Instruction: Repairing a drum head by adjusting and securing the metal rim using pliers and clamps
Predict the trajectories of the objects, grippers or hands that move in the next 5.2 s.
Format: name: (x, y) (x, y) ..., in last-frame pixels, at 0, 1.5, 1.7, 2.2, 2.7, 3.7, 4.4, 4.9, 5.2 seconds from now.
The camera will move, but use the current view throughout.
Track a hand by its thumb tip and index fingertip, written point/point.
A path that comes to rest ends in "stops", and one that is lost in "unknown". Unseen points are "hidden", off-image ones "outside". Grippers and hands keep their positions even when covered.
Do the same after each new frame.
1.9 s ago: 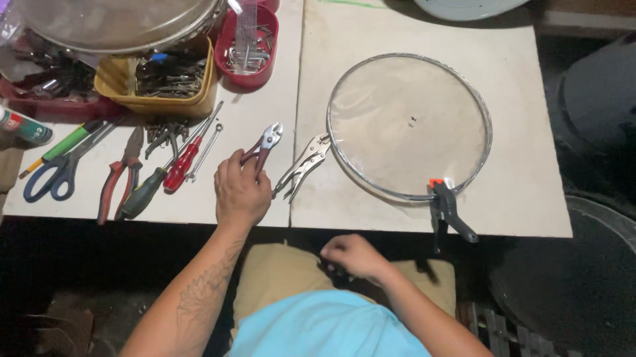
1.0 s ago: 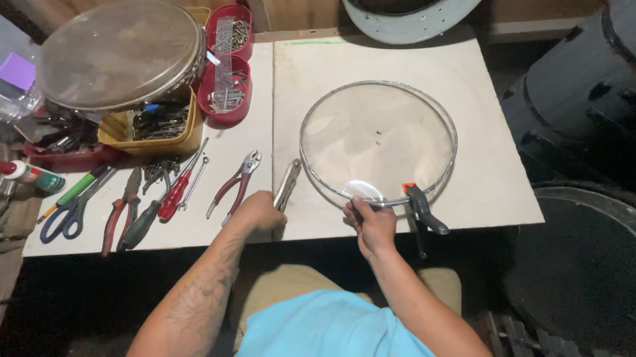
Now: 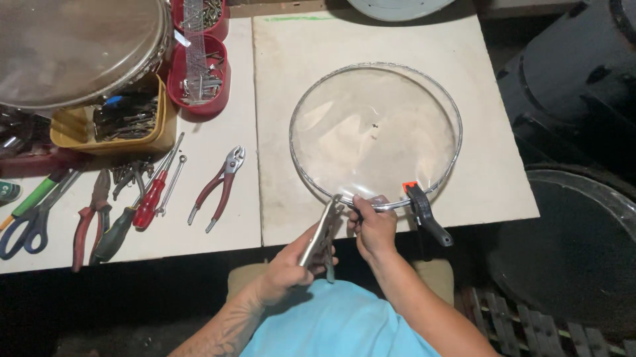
clear drum head with metal rim and spring clamp: (376, 136) (376, 133) (375, 132) (371, 133) (363, 131) (367, 136) (367, 141) (373, 142) (376, 144)
silver locking pliers: (324, 236) (336, 240) (336, 240) (337, 239) (336, 228) (345, 229) (333, 238) stops
slip-joint pliers with dark red handles: (222, 182) (222, 182) (222, 182) (222, 182) (222, 182) (231, 175) (281, 224) (280, 220) (279, 218)
left hand: (307, 281)/(330, 221) (329, 277)/(346, 221) (329, 278)/(346, 222) (331, 279)/(348, 241) (337, 247)/(329, 254) (221, 193)/(226, 202) (262, 264)/(284, 249) (259, 253)/(273, 251) (258, 249)/(267, 251)
right hand: (355, 195)/(366, 205) (356, 195)/(362, 205) (356, 196)/(368, 205) (357, 195)/(355, 208) (329, 286)/(319, 270) (314, 271)/(329, 283) (297, 283)/(306, 295) (302, 295)/(308, 300) (303, 292)/(307, 299)

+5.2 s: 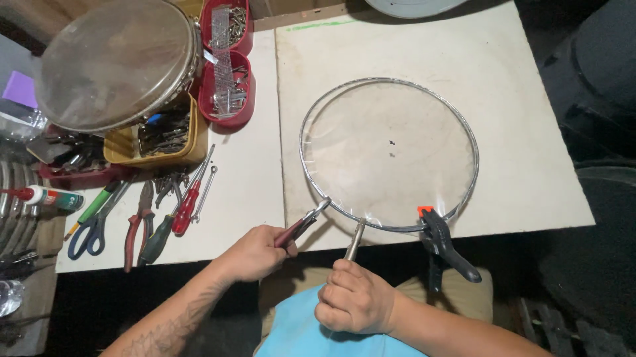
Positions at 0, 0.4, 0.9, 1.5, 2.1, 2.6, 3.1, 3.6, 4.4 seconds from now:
clear drum head with metal rim and spring clamp: (390, 154) (389, 155) (391, 156) (393, 155) (396, 154) (398, 155) (399, 155) (399, 157) (400, 128)
silver locking pliers: (354, 248) (354, 249) (353, 249) (354, 247) (357, 246) (356, 247) (361, 247) (375, 253) (364, 221)
slip-joint pliers with dark red handles: (301, 225) (306, 231) (313, 236) (322, 240) (314, 233) (319, 239) (316, 237) (330, 235) (248, 202)
left hand: (282, 256)/(291, 258) (283, 259)/(299, 261) (288, 264)/(304, 264) (301, 271)/(317, 268) (297, 270)/(313, 262) (299, 273)/(311, 272) (296, 268)/(315, 259) (309, 268)/(327, 261) (314, 225)/(320, 220)
right hand: (321, 302)/(325, 308) (320, 305)/(324, 309) (321, 303)/(325, 308) (322, 304)/(325, 305) (325, 301)/(328, 306) (324, 301)/(326, 305) (330, 305)/(335, 311) (340, 307)/(356, 318) (347, 256)/(333, 248)

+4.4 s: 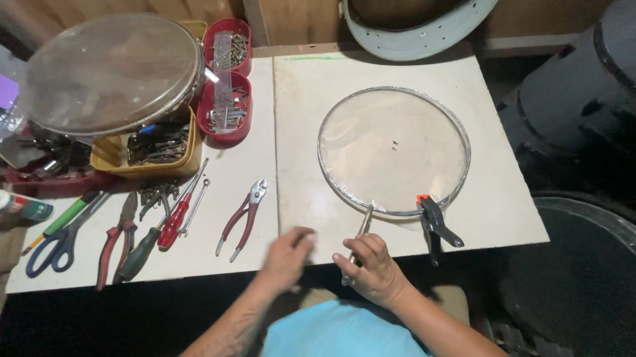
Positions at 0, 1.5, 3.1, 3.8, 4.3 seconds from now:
silver locking pliers: (362, 234) (292, 201) stops
left hand: (312, 238)/(316, 234) (299, 236)/(286, 209) (304, 240)/(287, 213) (302, 235)/(289, 212) (298, 235)/(290, 214)
right hand: (347, 267)/(336, 258) (352, 310)/(354, 304) (233, 342)/(234, 335) (334, 292)/(343, 298) (395, 303)/(394, 295)

